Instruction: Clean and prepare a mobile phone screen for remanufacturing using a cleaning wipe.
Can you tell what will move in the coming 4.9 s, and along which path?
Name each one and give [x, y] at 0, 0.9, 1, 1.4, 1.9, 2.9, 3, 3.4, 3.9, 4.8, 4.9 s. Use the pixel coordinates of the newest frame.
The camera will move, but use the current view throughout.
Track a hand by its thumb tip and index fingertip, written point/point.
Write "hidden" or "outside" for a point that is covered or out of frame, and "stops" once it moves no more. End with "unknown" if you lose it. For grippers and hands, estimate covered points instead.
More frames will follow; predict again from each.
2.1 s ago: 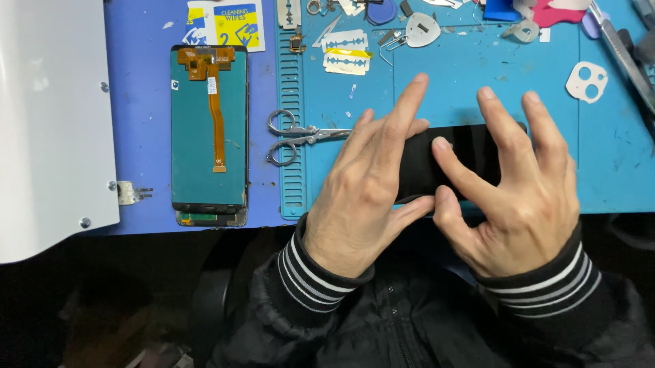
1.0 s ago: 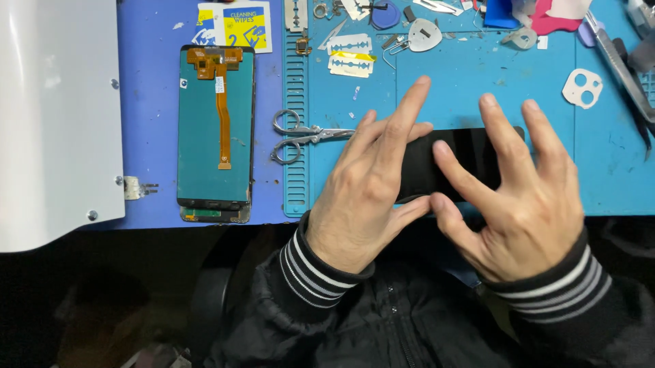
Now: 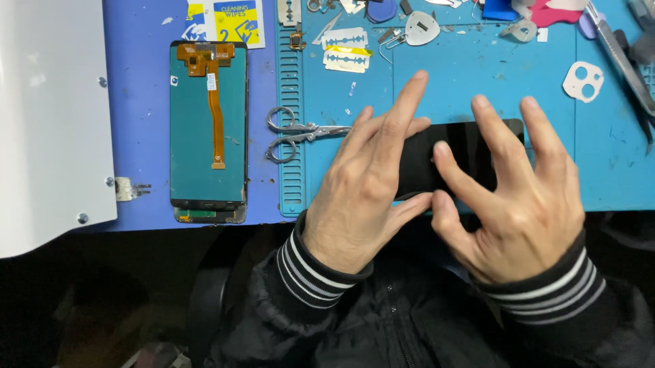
small whitish wad of adhesive residue: [432, 159] [431, 162] [432, 165] [439, 172] [433, 164] [436, 175] [433, 166] [442, 178] [436, 170] [448, 176] [450, 177]
left hand: [437, 209]/[422, 89] [441, 213]/[419, 91] [449, 216]/[416, 91] [446, 214]/[413, 90] [449, 214]/[417, 93] [446, 217]/[420, 93] [447, 216]/[418, 92] [448, 217]/[419, 91] [451, 215]/[416, 92] [458, 234]/[411, 128] [463, 230]/[411, 117]
right hand: [438, 189]/[438, 152] [444, 189]/[437, 151] [442, 200]/[439, 155] [453, 217]/[443, 176] [446, 198]/[439, 158] [451, 216]/[442, 171] [449, 200]/[436, 157] [458, 228]/[441, 181] [444, 211]/[441, 159] [443, 247]/[449, 194] [451, 245]/[452, 200]

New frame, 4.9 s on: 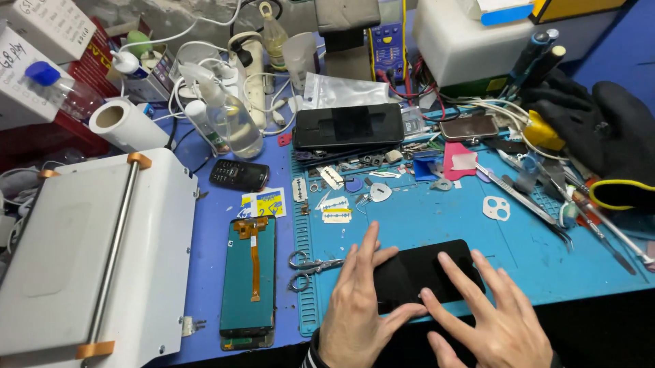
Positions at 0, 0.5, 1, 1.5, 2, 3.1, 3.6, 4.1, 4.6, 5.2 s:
small whitish wad of adhesive residue: [411, 266] [418, 268] [423, 258] [414, 252] [416, 259] [421, 264] [416, 260] [423, 270] [419, 271] [414, 274]
left hand: [430, 309]/[372, 225] [428, 293]/[382, 213] [419, 274]/[375, 203] [417, 275]/[377, 208] [417, 277]/[378, 210] [416, 278]/[377, 211] [416, 277]/[377, 209] [415, 279]/[375, 213] [414, 281]/[374, 213] [411, 283]/[376, 215]
right hand: [432, 327]/[420, 284] [421, 300]/[417, 254] [434, 295]/[429, 261] [414, 282]/[417, 241] [421, 294]/[423, 257] [439, 302]/[426, 268] [433, 296]/[423, 257] [443, 309]/[427, 273] [434, 311]/[424, 278] [438, 302]/[425, 274]

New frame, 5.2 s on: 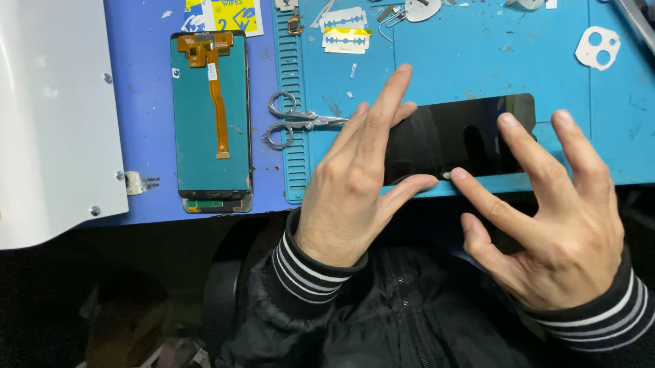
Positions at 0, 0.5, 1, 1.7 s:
right hand: [471, 209]/[460, 174] [448, 202]/[453, 151] [450, 213]/[450, 171] [586, 157]/[587, 131]

